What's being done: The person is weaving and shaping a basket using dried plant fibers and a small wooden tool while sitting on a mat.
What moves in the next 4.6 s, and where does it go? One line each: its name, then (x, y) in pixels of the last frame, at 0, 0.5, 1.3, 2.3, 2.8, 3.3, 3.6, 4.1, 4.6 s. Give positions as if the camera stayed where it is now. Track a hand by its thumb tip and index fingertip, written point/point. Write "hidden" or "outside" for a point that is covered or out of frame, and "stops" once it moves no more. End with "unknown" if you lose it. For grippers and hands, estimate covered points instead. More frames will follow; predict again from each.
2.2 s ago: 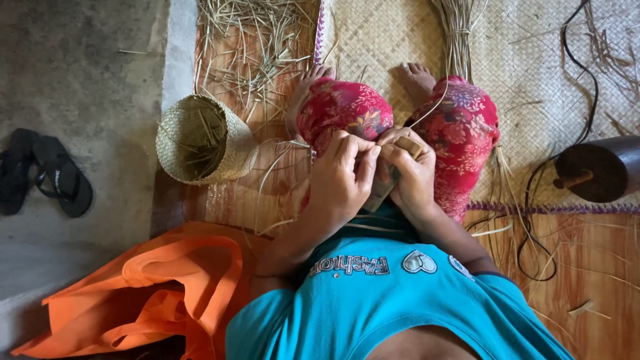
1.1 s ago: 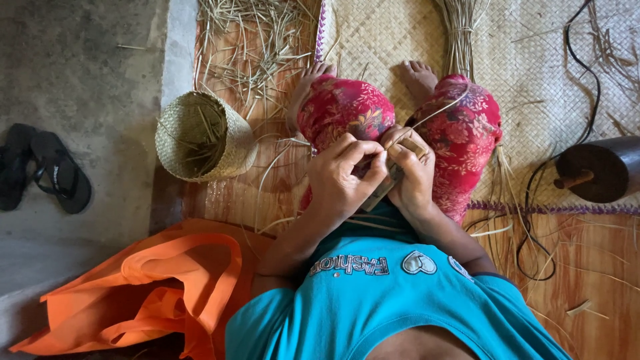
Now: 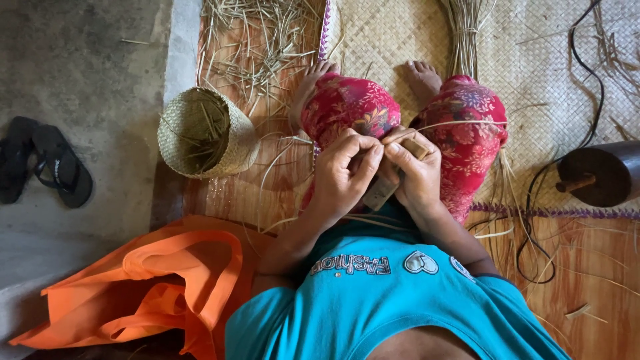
thin dried plant fiber strip: (412, 131) (421, 126) (396, 158) (372, 134) (370, 132) (363, 122) (377, 128) (393, 154) (428, 135)
small wooden-handled knife: (386, 184) (401, 176) (403, 180) (400, 182) (394, 181) (394, 174) (398, 175) (401, 177) (399, 181)
left hand: (380, 148)/(382, 148) (387, 154)/(385, 152) (399, 162)/(397, 163) (378, 155)/(380, 156) (373, 149)/(375, 146) (365, 131)/(364, 132) (376, 131)/(382, 127) (394, 160)/(390, 159) (390, 156)/(387, 158)
right hand: (390, 148)/(388, 143) (395, 148)/(397, 146) (412, 146)/(412, 150) (380, 168)/(387, 164) (374, 162)/(381, 161) (370, 165)/(375, 166) (372, 171)/(381, 168) (397, 155)/(401, 145) (396, 149)/(400, 152)

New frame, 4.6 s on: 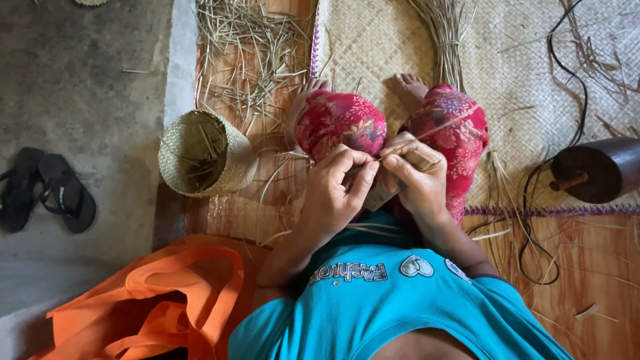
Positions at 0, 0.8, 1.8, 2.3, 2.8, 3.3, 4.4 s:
thin dried plant fiber strip: (412, 141) (406, 137) (414, 139) (399, 156) (414, 144) (400, 150) (403, 136)
left hand: (377, 163)/(374, 165) (383, 162)/(380, 163) stops
right hand: (384, 156)/(389, 158) (390, 154)/(387, 156) (401, 154)/(397, 153) (396, 163)/(396, 162) (401, 154)/(400, 155) (390, 157)/(392, 157) (393, 157)/(387, 159)

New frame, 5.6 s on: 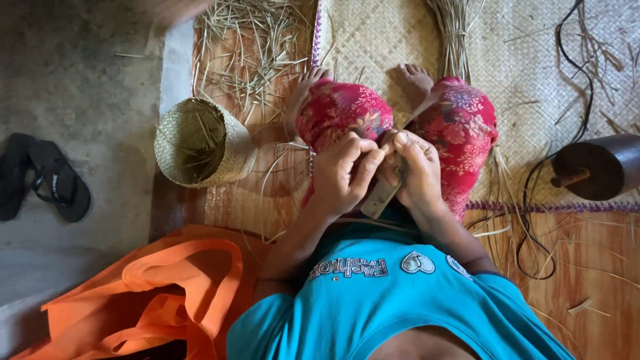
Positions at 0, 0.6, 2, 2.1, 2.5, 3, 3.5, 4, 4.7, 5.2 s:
thin dried plant fiber strip: (405, 126) (409, 130) (332, 158) (333, 157) (362, 146) (403, 131) (407, 134) (386, 147) (403, 138) (400, 133)
small wooden-handled knife: (385, 188) (384, 187) (404, 175) (404, 175) (396, 175) (385, 184) (384, 185) (385, 192) stops
left hand: (384, 150)/(378, 154) (381, 155)/(378, 156) (404, 160)/(405, 158) (404, 162)/(403, 160) (384, 157)/(384, 158) (376, 156)/(374, 164) (379, 160)/(380, 168) (391, 168)/(386, 172) (371, 156)/(380, 169) (383, 165)/(379, 167)
right hand: (401, 140)/(388, 150) (393, 149)/(384, 147) (415, 147)/(415, 149) (414, 145)/(414, 151) (399, 145)/(400, 153) (391, 146)/(384, 160) (387, 153)/(385, 154) (390, 145)/(386, 163) (388, 156)/(382, 156) (384, 156)/(382, 162)

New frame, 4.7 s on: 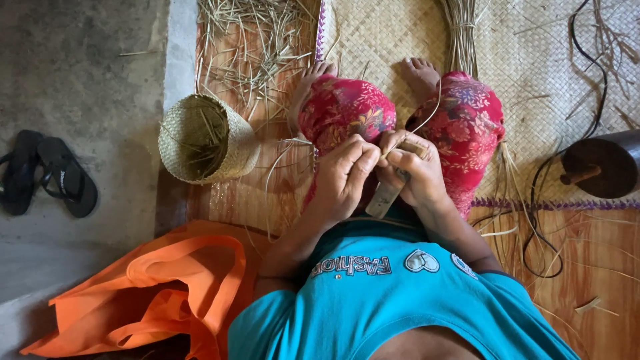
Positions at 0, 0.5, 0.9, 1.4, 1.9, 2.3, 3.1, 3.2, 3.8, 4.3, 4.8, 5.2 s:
thin dried plant fiber strip: (408, 134) (405, 129) (389, 142) (407, 130) (416, 128) (417, 131) (421, 137) (421, 136) (403, 149) (422, 137) (426, 138) (417, 142)
small wooden-handled knife: (389, 188) (388, 187) (390, 187) (388, 185) (390, 183) (400, 159) (395, 182) (393, 182) (394, 182) (397, 175) (398, 175) (391, 189)
left hand: (374, 152)/(384, 166) (386, 162)/(383, 163) (388, 162)/(387, 167) (381, 155)/(382, 161) (386, 163)/(382, 160) (380, 151)/(377, 153) (392, 164)/(390, 162) (396, 166)/(392, 161) (386, 164)/(383, 163) (384, 157)/(381, 157) (384, 152)/(382, 152) (376, 158)/(378, 169)
right hand: (392, 152)/(386, 152) (389, 152)/(387, 158) (394, 140)/(391, 160) (388, 150)/(386, 152) (391, 151)/(389, 150) (379, 150)/(379, 151) (397, 156)/(389, 157) (400, 155)/(393, 155) (386, 157)/(388, 160) (386, 155)/(384, 152) (389, 148)/(390, 145) (382, 163)/(383, 159)

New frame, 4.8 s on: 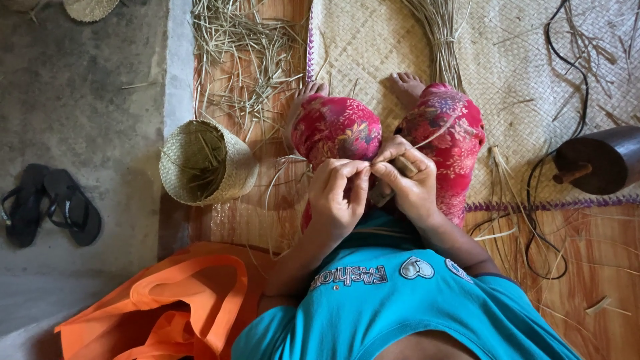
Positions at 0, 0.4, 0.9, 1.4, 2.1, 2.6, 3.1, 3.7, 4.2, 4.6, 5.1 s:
thin dried plant fiber strip: (408, 150) (400, 154) (390, 142) (384, 145) (395, 151) (399, 146) (406, 159) (405, 160) (397, 152) stops
small wooden-handled knife: (386, 187) (380, 200) (379, 200) (377, 202) (380, 203) (382, 197) (389, 188) (389, 186) (384, 188) (380, 191) (378, 193)
left hand: (368, 166)/(366, 166) (361, 173)/(364, 183) (371, 170)/(369, 170) (371, 175)/(367, 175) (364, 171)/(367, 178) (372, 175)/(371, 176) (364, 174)/(366, 174) (369, 177)/(368, 178) (364, 170)/(363, 168) (356, 162)/(359, 162) (361, 168)/(363, 166)
right hand: (375, 161)/(376, 159) (370, 176)/(371, 172) (380, 164)/(377, 167) (376, 166)/(374, 170) (375, 171)/(376, 167) (385, 164)/(383, 164) (378, 171)/(380, 170) (384, 167)/(385, 167) (374, 165)/(373, 161) (369, 163)/(367, 155) (366, 168)/(367, 156)

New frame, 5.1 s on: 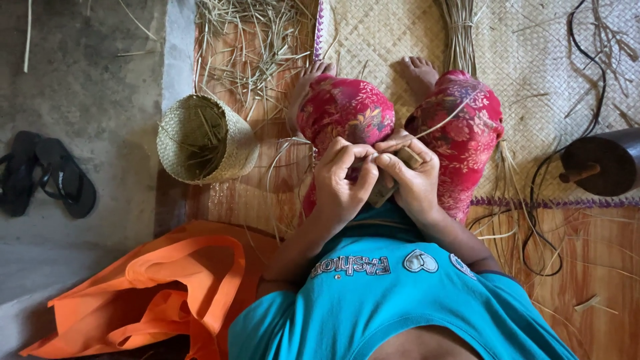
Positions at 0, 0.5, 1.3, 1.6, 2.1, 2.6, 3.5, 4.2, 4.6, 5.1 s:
thin dried plant fiber strip: (410, 138) (415, 142) (320, 189) (320, 199) (306, 213) (322, 206) (394, 244) (308, 212) (307, 210) (312, 203)
small wooden-handled knife: (387, 184) (392, 183) hidden hidden hidden (428, 261) (427, 258) (416, 235) (410, 250) (444, 201)
left hand: (373, 157)/(376, 156) (374, 160)/(373, 161) (403, 204)/(396, 205) (401, 224)/(396, 225) (398, 239)/(395, 237) (391, 267)/(395, 259) (385, 263)/(380, 257) (373, 242)/(370, 239) (381, 252)/(375, 245) (375, 232)/(369, 230)
right hand: (377, 157)/(379, 145) (377, 161)/(382, 154) (413, 205)/(407, 202) (417, 228)/(418, 217) (417, 240)/(417, 233) (416, 266)/(410, 265) (412, 267)/(411, 266) (398, 244)/(398, 242) (399, 252)/(401, 250) (385, 226)/(393, 222)

